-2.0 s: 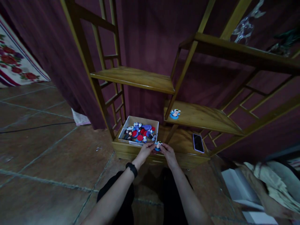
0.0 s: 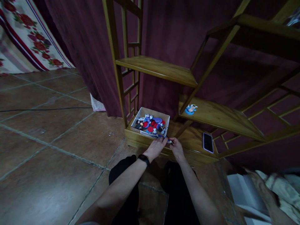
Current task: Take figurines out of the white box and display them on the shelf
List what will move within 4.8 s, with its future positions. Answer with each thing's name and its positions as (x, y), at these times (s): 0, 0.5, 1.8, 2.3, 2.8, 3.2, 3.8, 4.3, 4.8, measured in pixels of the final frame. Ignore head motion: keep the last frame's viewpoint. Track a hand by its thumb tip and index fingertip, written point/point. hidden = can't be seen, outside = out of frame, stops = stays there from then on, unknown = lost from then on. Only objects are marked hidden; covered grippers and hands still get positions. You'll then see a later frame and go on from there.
small cartoon figurine on a blue base: (169, 142) (170, 142) (171, 145) (177, 147) (178, 148) (180, 148) (180, 145) (182, 145) (210, 102)
left hand: (162, 145)/(168, 140) (161, 145)/(168, 140) (168, 148)/(171, 144) (174, 153)/(175, 147) (174, 154)/(175, 145) (175, 153)/(177, 147) (180, 146)/(178, 145) (182, 144)/(179, 143) (178, 138)/(176, 138)
right hand: (167, 144)/(169, 140) (167, 144)/(169, 141) (171, 148)/(172, 143) (176, 151)/(176, 147) (178, 151)/(178, 146) (179, 151)/(180, 146) (180, 147)/(180, 143) (182, 145)/(182, 142) (211, 102)/(211, 99)

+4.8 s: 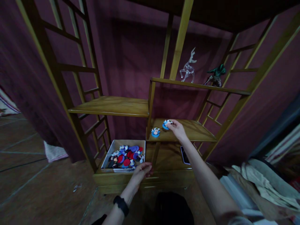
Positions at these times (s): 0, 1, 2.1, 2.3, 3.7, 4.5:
small cartoon figurine on a blue base: (166, 124) (155, 122) stops
left hand: (152, 165)/(152, 165) (151, 166)/(151, 166) (151, 166)/(151, 166) (151, 166)/(151, 167) (141, 174)/(145, 174) (131, 162)/(132, 163)
right hand: (167, 125)/(168, 122) (153, 124)/(153, 123) (153, 123)/(153, 123) (153, 123)/(153, 123) (151, 161)/(148, 162) (142, 157)/(139, 157)

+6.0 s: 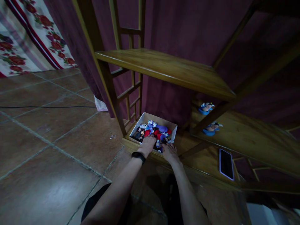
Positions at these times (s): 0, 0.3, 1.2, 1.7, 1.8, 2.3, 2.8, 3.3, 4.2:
red round figurine base: (152, 140) (152, 140) (152, 140) (152, 140) (152, 138) (158, 139) (159, 136) (146, 130) (148, 128)
left hand: (154, 142)/(155, 142) (152, 140)/(154, 139) (150, 139)/(153, 137) (150, 137)/(153, 135) (149, 136)/(153, 135) (158, 138)/(160, 134) (161, 136)/(160, 134) (147, 129)/(148, 127) (149, 128)/(149, 124)
right hand: (164, 148)/(161, 147) (166, 146)/(162, 144) (166, 147)/(163, 145) (169, 143)/(165, 141) (170, 143)/(165, 141) (162, 141)/(160, 137) (164, 137)/(163, 135) (174, 135)/(172, 134) (173, 137)/(171, 136)

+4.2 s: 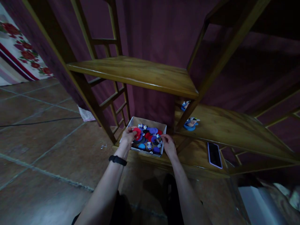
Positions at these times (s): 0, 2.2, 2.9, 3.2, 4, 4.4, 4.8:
blue round figurine base: (142, 146) hidden hidden hidden (152, 137) (151, 137) (154, 138)
left hand: (138, 132)/(137, 129) (141, 146)/(142, 145) (145, 147)/(145, 144) (145, 147)/(146, 144) (153, 138)/(152, 137) (151, 138)/(150, 136) (156, 140)/(154, 137)
right hand: (163, 137)/(161, 136) (157, 140)/(158, 135) (159, 141)/(160, 137) (158, 140)/(158, 138) (154, 139)/(153, 138) (159, 137)/(160, 134) (160, 137)/(162, 132)

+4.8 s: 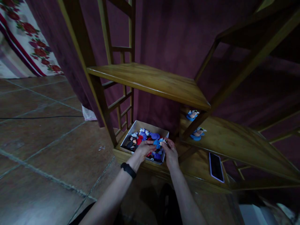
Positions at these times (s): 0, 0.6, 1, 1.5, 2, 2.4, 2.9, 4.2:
right hand: (163, 143)/(165, 139) (161, 144)/(163, 140) (161, 145)/(162, 141) (161, 145)/(163, 142) (159, 146)/(160, 142) (159, 146)/(159, 143) (161, 144)/(162, 138) (165, 143)/(163, 141)

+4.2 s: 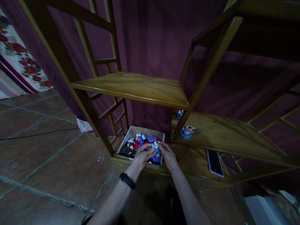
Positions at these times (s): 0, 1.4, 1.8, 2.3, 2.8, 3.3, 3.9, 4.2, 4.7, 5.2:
small white and blue cartoon figurine: (156, 146) (153, 145) (153, 145) (156, 145) (157, 145) (157, 145) (155, 143) (152, 142) stops
blue round figurine base: (157, 150) (153, 150) (154, 150) (152, 144) (152, 143) (154, 145) (155, 146) (152, 146) (150, 146) (150, 146)
right hand: (160, 145)/(158, 143) (157, 147)/(156, 144) (157, 148)/(157, 145) (157, 148)/(157, 144) (154, 148)/(155, 143) (155, 147)/(155, 146) (155, 147)/(155, 145) (155, 147)/(154, 145) (153, 147)/(152, 145) (153, 148)/(153, 144)

